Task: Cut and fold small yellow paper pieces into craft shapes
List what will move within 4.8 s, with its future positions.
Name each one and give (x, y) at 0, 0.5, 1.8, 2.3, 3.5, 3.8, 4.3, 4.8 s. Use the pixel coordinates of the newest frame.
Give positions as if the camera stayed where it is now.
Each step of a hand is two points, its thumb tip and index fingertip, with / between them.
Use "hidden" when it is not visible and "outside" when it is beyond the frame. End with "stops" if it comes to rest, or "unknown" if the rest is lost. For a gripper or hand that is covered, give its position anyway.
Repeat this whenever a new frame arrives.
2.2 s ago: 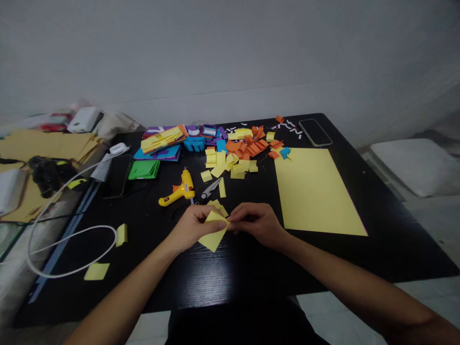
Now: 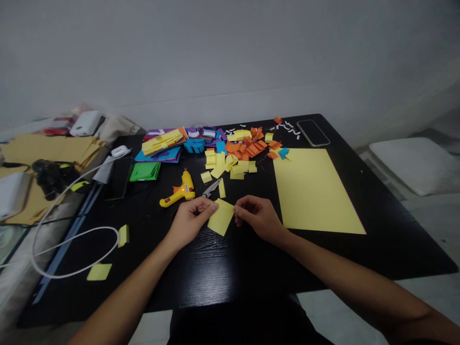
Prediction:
folded yellow paper piece: (221, 218) (224, 219) (235, 221) (236, 222) (237, 221) (237, 222) (234, 220) (231, 218)
left hand: (219, 205)/(217, 212) (223, 211)/(220, 218) (225, 216)/(225, 212) (226, 223)/(228, 210) (226, 221)/(227, 211) (225, 217)/(221, 223) (222, 215)/(220, 221) (220, 212)/(218, 219)
right hand: (232, 208)/(235, 211) (227, 220)/(231, 217) (229, 216)/(229, 206) (229, 216)/(229, 208) (229, 218)/(229, 207) (227, 221)/(229, 208) (231, 209)/(233, 210) (230, 207)/(233, 212)

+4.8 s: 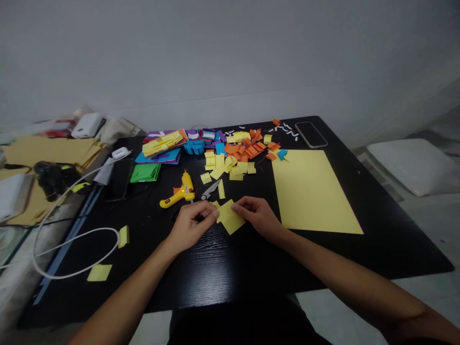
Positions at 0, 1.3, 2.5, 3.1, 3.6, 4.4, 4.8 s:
folded yellow paper piece: (231, 218) (222, 231) (231, 228) (235, 220) (226, 214) (229, 220) (231, 212)
left hand: (220, 213)/(218, 219) (222, 221)/(224, 224) (226, 221)/(228, 223) (230, 213)/(230, 215) (220, 206)/(219, 211) (225, 211)/(225, 214) (216, 202)/(215, 206)
right hand: (230, 207)/(233, 212) (224, 223)/(225, 226) (249, 210)/(240, 201) (244, 206)/(246, 204) (243, 194)/(241, 191) (230, 212)/(231, 215) (234, 204)/(235, 208)

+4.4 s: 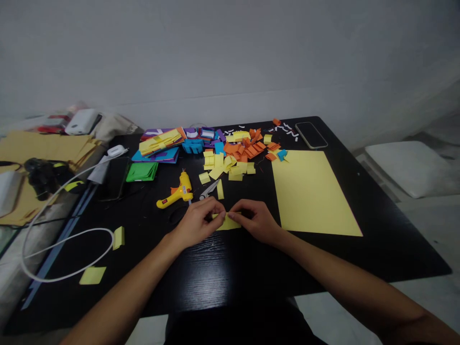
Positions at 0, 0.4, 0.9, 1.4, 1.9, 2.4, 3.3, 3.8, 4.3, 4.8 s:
folded yellow paper piece: (227, 221) (230, 213) (225, 216) (221, 211) (225, 211) (224, 209) (239, 213) (233, 207) (230, 206) (227, 217)
left hand: (223, 212)/(224, 215) (214, 203)/(214, 207) (221, 207)/(220, 212) (214, 199)/(212, 205) (218, 201)/(216, 207) (216, 197)/(216, 204) (235, 227)/(232, 201) (221, 205)/(223, 205) (217, 200)/(222, 202) (225, 209)/(223, 202)
right hand: (229, 213)/(230, 216) (233, 205)/(234, 209) (232, 209)/(231, 212) (233, 215)/(229, 195) (232, 216)/(228, 201) (233, 217)/(228, 196) (235, 212)/(233, 202) (234, 204)/(234, 201) (236, 207)/(230, 202) (228, 214)/(232, 208)

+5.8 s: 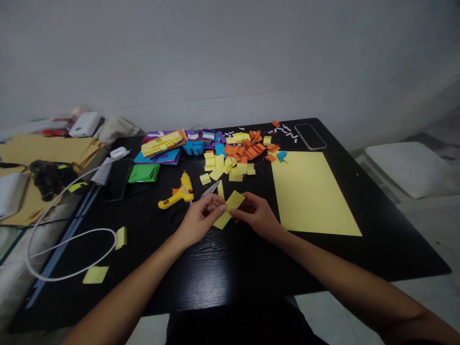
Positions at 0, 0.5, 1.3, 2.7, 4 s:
folded yellow paper piece: (229, 210) (228, 207) (225, 206) (221, 206) (216, 224)
left hand: (228, 206)/(226, 206) (232, 212)/(229, 212) (230, 210)/(225, 209) (229, 210)/(224, 214) (232, 213)/(227, 218)

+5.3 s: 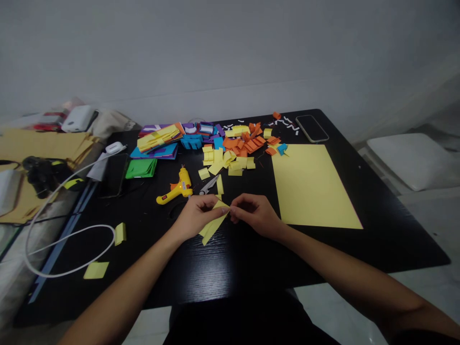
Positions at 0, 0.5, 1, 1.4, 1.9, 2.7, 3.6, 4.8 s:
folded yellow paper piece: (214, 222) (219, 214) (222, 214) (223, 191) (232, 204) (239, 217) stops
left hand: (229, 208)/(224, 216) (229, 205)/(225, 211) (232, 210)/(227, 215) (218, 191)/(214, 196) (226, 200)/(223, 204) (230, 205)/(226, 216) (226, 208)/(228, 203) (226, 210)/(230, 205)
right hand: (229, 209)/(231, 211) (233, 202)/(235, 204) (229, 204)/(231, 206) (234, 196)/(237, 200) (228, 204)/(230, 209) stops

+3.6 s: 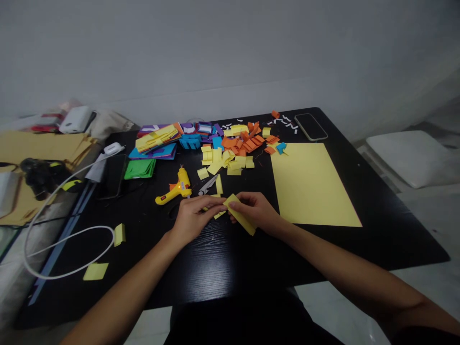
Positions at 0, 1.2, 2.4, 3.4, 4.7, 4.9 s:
folded yellow paper piece: (240, 215) (241, 214) (232, 204) (232, 206) (228, 202) (227, 204)
left hand: (225, 208)/(226, 203) (225, 210)/(229, 205) (216, 197)/(215, 203) (223, 198)/(221, 209) (226, 205)/(221, 209) (225, 205)/(221, 211)

